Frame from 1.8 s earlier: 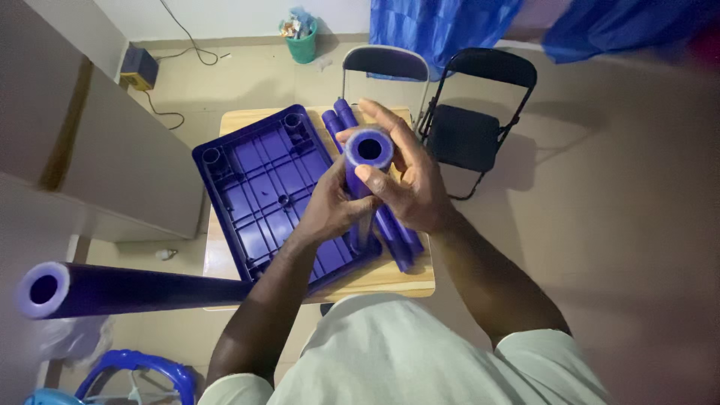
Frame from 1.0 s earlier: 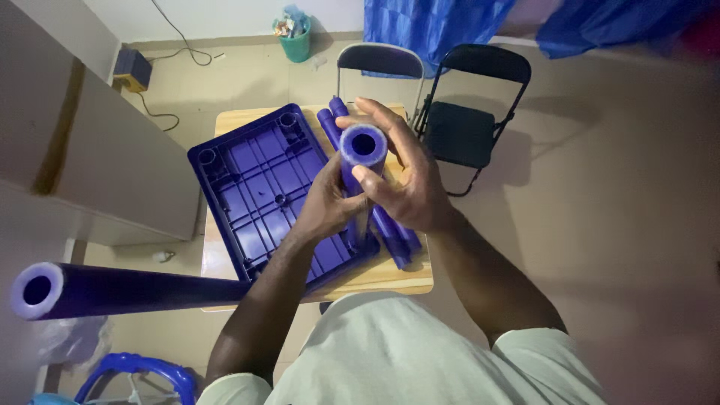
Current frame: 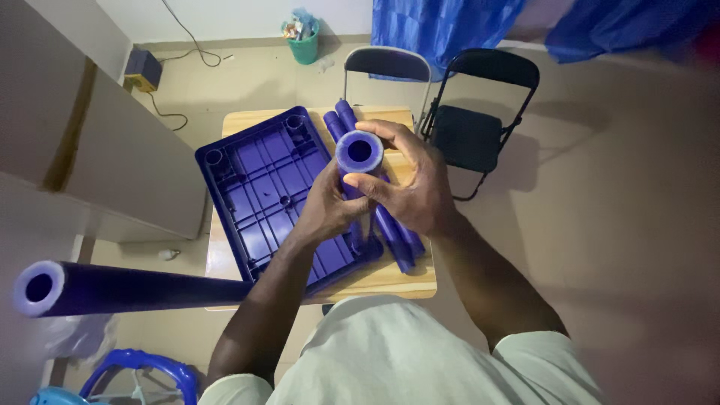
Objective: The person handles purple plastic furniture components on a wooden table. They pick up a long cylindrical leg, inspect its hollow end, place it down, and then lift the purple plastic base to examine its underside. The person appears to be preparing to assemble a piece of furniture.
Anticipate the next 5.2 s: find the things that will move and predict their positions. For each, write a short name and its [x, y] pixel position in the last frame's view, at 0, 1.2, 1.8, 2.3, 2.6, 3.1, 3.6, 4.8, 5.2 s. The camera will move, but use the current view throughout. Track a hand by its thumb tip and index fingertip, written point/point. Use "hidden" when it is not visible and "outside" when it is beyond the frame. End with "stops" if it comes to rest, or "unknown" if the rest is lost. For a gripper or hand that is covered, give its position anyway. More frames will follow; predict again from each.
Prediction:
right hand: [349, 182]/[363, 125] [347, 173]/[374, 125] [359, 187]/[368, 126] [365, 179]/[365, 126] [353, 185]/[363, 123] stops

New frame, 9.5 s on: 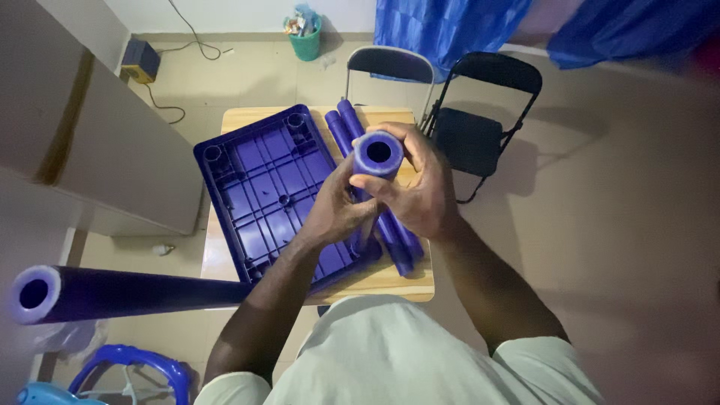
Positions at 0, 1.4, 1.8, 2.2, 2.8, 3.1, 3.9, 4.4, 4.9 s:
left hand: [387, 200]/[379, 150] [387, 202]/[377, 152] [386, 199]/[380, 154] [387, 200]/[380, 164] [389, 201]/[381, 164] [388, 204]/[384, 159] [391, 202]/[383, 154] [384, 207]/[385, 162] [388, 207]/[384, 165]
right hand: [354, 181]/[372, 127] [356, 187]/[371, 130] [357, 187]/[372, 129] [375, 190]/[363, 133] [371, 188]/[365, 129] [369, 181]/[357, 119] [361, 176]/[359, 127] [364, 179]/[360, 129] [366, 181]/[362, 138]

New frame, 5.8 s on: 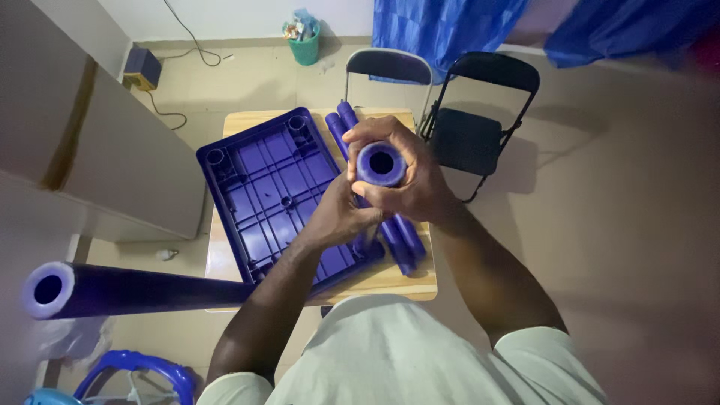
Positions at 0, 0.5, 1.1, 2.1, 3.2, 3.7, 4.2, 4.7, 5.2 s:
left hand: [388, 212]/[386, 173] [388, 212]/[384, 180] [390, 208]/[382, 164] [385, 200]/[374, 149] [384, 204]/[381, 158] [386, 204]/[380, 159] [386, 206]/[380, 158] [386, 204]/[383, 154] [386, 206]/[378, 152]
right hand: [361, 188]/[354, 140] [357, 190]/[347, 143] [360, 185]/[350, 142] [350, 173]/[361, 106] [359, 184]/[363, 113] [358, 182]/[365, 112] [353, 180]/[371, 111] [355, 177]/[385, 108] [355, 182]/[385, 108]

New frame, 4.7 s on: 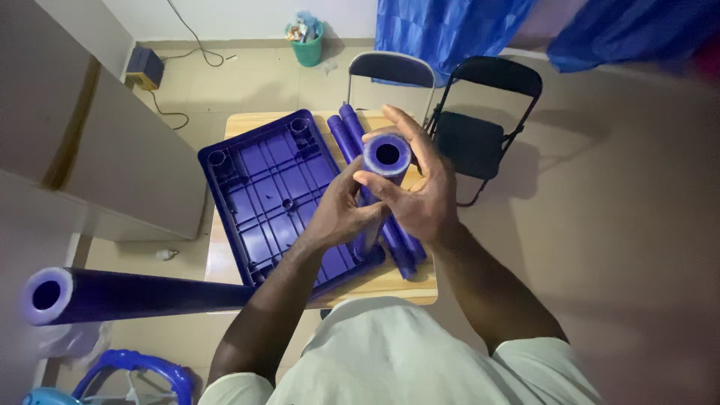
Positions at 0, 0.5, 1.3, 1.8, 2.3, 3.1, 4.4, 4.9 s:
right hand: [361, 177]/[392, 108] [360, 183]/[392, 108] [362, 179]/[401, 105] [363, 184]/[397, 108] [355, 181]/[378, 115] [356, 183]/[400, 110] [357, 185]/[406, 110] [364, 186]/[389, 132]

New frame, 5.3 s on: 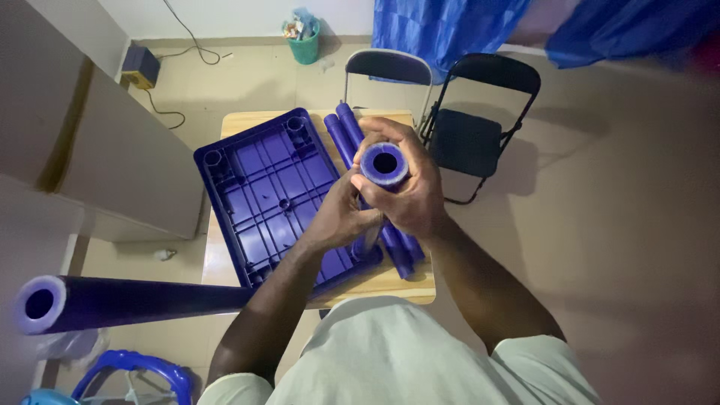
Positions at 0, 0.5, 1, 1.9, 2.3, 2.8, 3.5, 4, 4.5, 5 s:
left hand: [389, 212]/[385, 161] [386, 211]/[386, 166] [386, 213]/[387, 171] [386, 211]/[379, 156] [390, 205]/[381, 153] [390, 209]/[382, 158] [382, 213]/[387, 182] [386, 211]/[380, 157] [380, 209]/[376, 158] [381, 208]/[374, 152]
right hand: [358, 179]/[369, 122] [358, 173]/[366, 127] [361, 188]/[356, 135] [350, 183]/[376, 118] [351, 173]/[378, 117] [352, 175]/[381, 122] [364, 195]/[356, 120] [358, 181]/[364, 127] stops

